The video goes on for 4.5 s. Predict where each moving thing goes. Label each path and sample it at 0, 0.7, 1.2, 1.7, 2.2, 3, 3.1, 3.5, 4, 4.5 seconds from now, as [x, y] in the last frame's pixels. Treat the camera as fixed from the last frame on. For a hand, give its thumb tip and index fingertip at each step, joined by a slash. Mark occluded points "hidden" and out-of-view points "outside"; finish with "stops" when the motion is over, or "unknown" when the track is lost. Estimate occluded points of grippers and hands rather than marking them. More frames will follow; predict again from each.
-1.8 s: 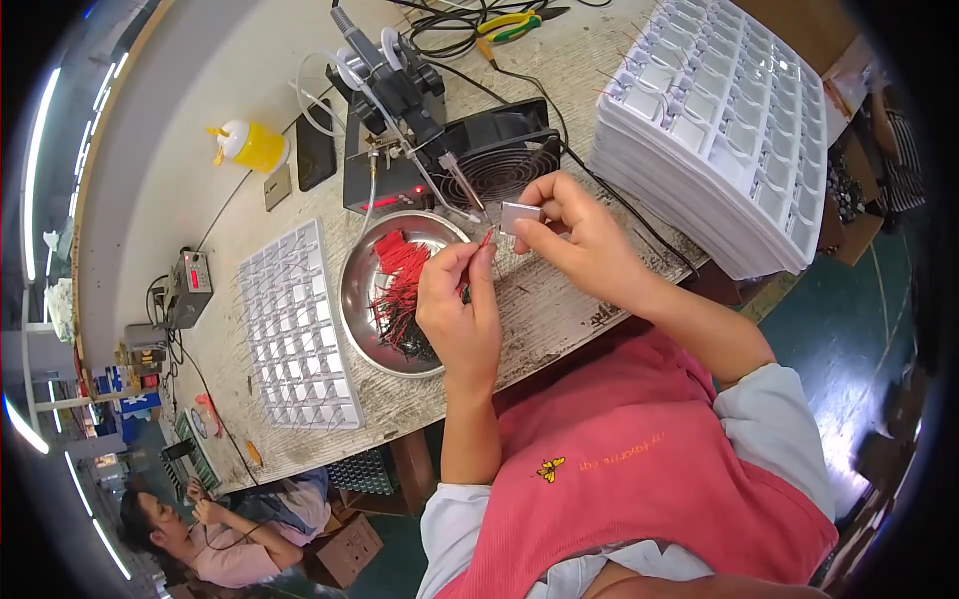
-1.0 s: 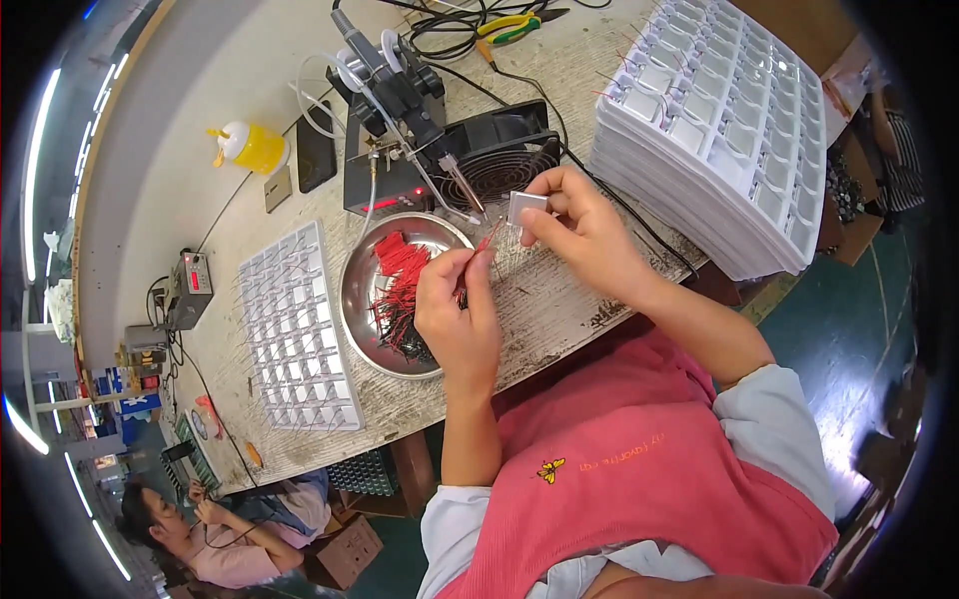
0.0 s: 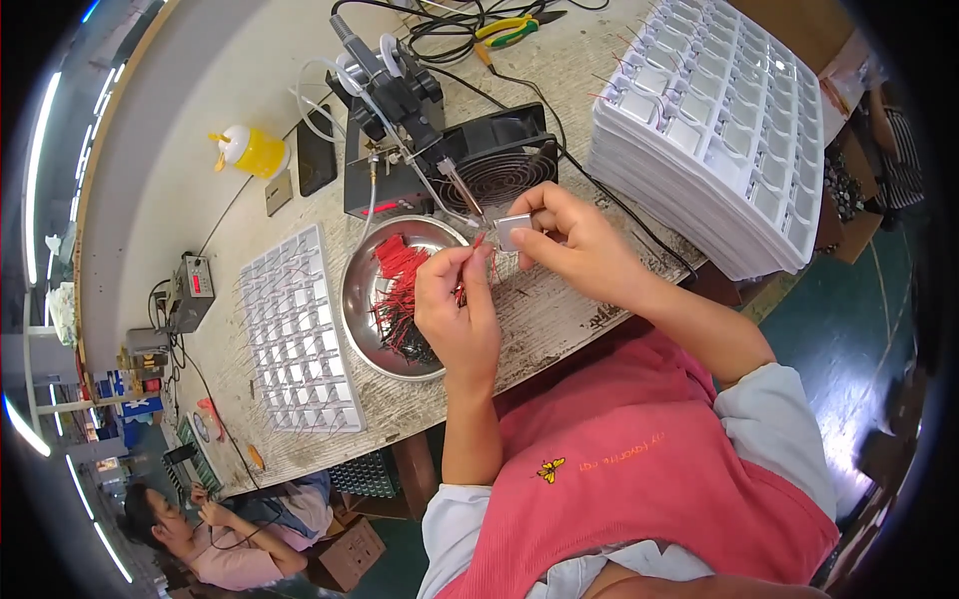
small silver pouch battery: [512, 232] [516, 236] [516, 241] [568, 228] [742, 167] [732, 167] stops
small silver pouch battery: [737, 138] [737, 138] [737, 138] [737, 138] hidden hidden hidden [735, 137] [526, 234] [516, 221]
short red wire: [478, 241] [484, 243] [482, 248] [523, 245] [686, 172] hidden hidden hidden hidden hidden
short red wire: hidden hidden hidden hidden hidden hidden hidden hidden [480, 266] [480, 240]
left hand: [476, 255]/[466, 253] [476, 255]/[464, 252] [477, 261]/[463, 257] [449, 280]/[440, 275] [431, 288]/[423, 273] [439, 290]/[429, 272] [442, 289]/[432, 269] [452, 285]/[443, 273] [476, 271]/[472, 266] [479, 257]/[472, 250]
right hand: [512, 238]/[514, 221] [515, 243]/[517, 226] [516, 248]/[516, 230] [567, 230]/[568, 220] [744, 174]/[741, 143] [732, 135]/[744, 124] [734, 132]/[746, 121] [749, 143]/[763, 138] [528, 250]/[522, 216] [519, 237]/[511, 203]

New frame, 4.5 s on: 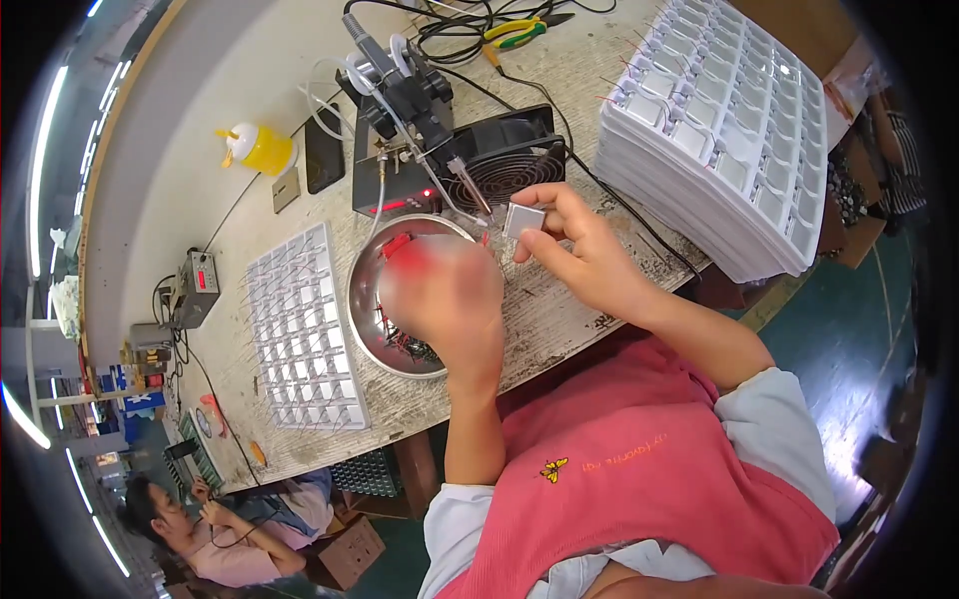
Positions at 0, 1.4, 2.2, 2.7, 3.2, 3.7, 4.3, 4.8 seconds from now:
small silver pouch battery: [523, 222] [528, 224] [517, 241] [519, 231] stops
right hand: [526, 237]/[518, 203] [533, 238]/[522, 209] [523, 252]/[512, 228] stops

